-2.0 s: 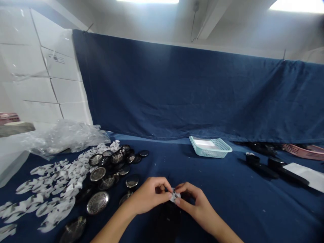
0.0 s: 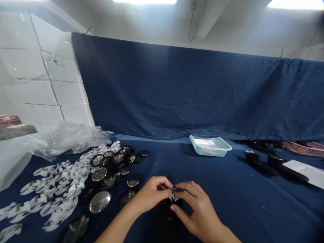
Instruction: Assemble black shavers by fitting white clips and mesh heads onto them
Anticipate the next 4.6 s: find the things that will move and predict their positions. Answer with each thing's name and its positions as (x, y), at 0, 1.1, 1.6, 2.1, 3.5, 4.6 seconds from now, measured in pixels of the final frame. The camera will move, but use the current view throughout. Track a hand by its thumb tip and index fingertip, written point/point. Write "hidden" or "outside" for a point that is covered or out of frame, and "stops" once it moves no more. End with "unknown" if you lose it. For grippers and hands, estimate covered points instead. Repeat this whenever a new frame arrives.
right hand: (174, 207)/(173, 198) (174, 205)/(175, 202) (175, 206)/(172, 200) (175, 207)/(169, 199) (175, 206)/(170, 202) (174, 208)/(169, 204)

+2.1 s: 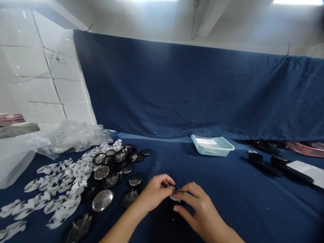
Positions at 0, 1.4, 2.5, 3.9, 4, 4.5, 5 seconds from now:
black shaver body: (170, 219) (170, 219) (170, 219) (175, 216) stops
left hand: (173, 191)/(176, 187) (176, 191)/(175, 190) (175, 191)/(175, 190) (177, 206)/(180, 191) (178, 207)/(181, 192) (178, 202)/(183, 196) (178, 199)/(184, 192)
right hand: (178, 206)/(172, 199) (179, 206)/(173, 202) (177, 207)/(172, 203) (177, 215)/(179, 181) (177, 215)/(179, 181) (178, 214)/(179, 182) (179, 212)/(179, 181)

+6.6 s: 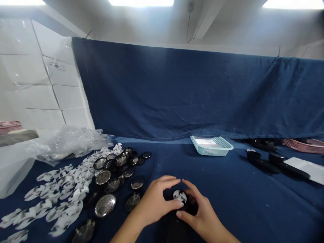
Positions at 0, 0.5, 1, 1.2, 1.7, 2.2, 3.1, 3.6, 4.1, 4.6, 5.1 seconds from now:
black shaver body: (175, 221) (179, 219) (180, 218) (179, 218) (179, 218) (179, 219) (180, 219) (181, 221) (181, 221) (179, 219) (182, 218)
round black-rimmed mesh head: (137, 183) (137, 183) (137, 183) (137, 183) (137, 183) (137, 183) (137, 183) (136, 185) (181, 166) (180, 192) (182, 197)
left hand: (181, 207)/(183, 184) (183, 201)/(187, 199) (183, 201)/(186, 198) (183, 199)/(185, 198) (180, 188)/(183, 196) (180, 185)/(183, 197) (185, 198)/(184, 200) (186, 220)/(182, 192) (184, 217)/(180, 188) (182, 217)/(178, 175) (182, 213)/(187, 188)
right hand: (180, 213)/(182, 182) (182, 211)/(183, 180) (182, 211)/(183, 180) (182, 211)/(183, 180) (183, 212)/(182, 180) (182, 210)/(183, 180) (186, 167)/(182, 165) (135, 196)/(138, 186) (175, 172)/(177, 168) (181, 203)/(178, 189) (181, 207)/(178, 188)

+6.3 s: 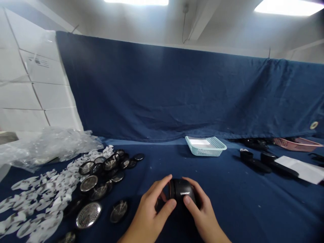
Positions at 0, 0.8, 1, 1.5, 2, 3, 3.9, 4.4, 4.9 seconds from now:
black shaver body: (182, 199) (175, 206) (179, 204) (188, 213) (183, 211) (180, 213) (180, 208) stops
round black-rimmed mesh head: (171, 190) (161, 201) (168, 195) (173, 198) (169, 192) (168, 192) (169, 194) stops
left hand: (174, 200)/(173, 178) (167, 183)/(167, 199) (170, 191)/(172, 185) (175, 213)/(179, 187) (174, 200)/(171, 183) (171, 196)/(169, 180) (174, 204)/(172, 186) (175, 208)/(171, 185) (175, 213)/(171, 183)
right hand: (184, 196)/(183, 180) (173, 220)/(174, 192) (177, 215)/(181, 183) (184, 187)/(177, 194) (181, 191)/(177, 192) (180, 194)/(175, 192) stops

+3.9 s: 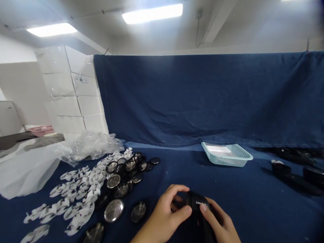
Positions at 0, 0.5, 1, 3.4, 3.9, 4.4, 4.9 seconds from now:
black shaver body: (199, 217) (201, 219) (202, 218) outside outside outside outside
round black-rimmed mesh head: (188, 200) (189, 202) (188, 202) (190, 227) (191, 226) (190, 233) (190, 230)
left hand: (193, 211)/(191, 193) (194, 216)/(189, 192) (195, 221)/(189, 190) outside/(202, 204) outside/(203, 212) outside/(204, 224) outside/(208, 226)

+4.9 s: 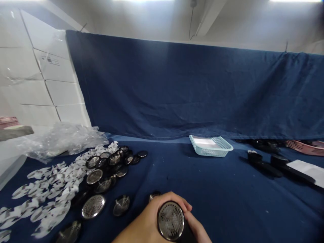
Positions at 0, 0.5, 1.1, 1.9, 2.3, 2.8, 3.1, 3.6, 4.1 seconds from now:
black shaver body: (187, 235) (184, 223) (170, 218) (166, 213) (170, 210) (180, 209) (183, 212) (181, 217) (177, 216)
round black-rimmed mesh head: (171, 220) (173, 196) (170, 182) (168, 181) (166, 183) (165, 182) (163, 187) (159, 190) (159, 195)
left hand: outside/(187, 215) (180, 218)/(175, 181) (166, 184)/(168, 174) (164, 185)/(168, 174) (166, 186)/(168, 178) (167, 186)/(168, 176) (168, 190)/(168, 177) (175, 198)/(165, 180) (175, 200)/(162, 182)
right hand: (183, 213)/(167, 216) (185, 189)/(163, 220) (183, 212)/(167, 197) (179, 218)/(165, 194) (182, 208)/(166, 200) (185, 191)/(168, 206) (186, 191)/(169, 218) (181, 193)/(165, 214) (170, 235)/(172, 194)

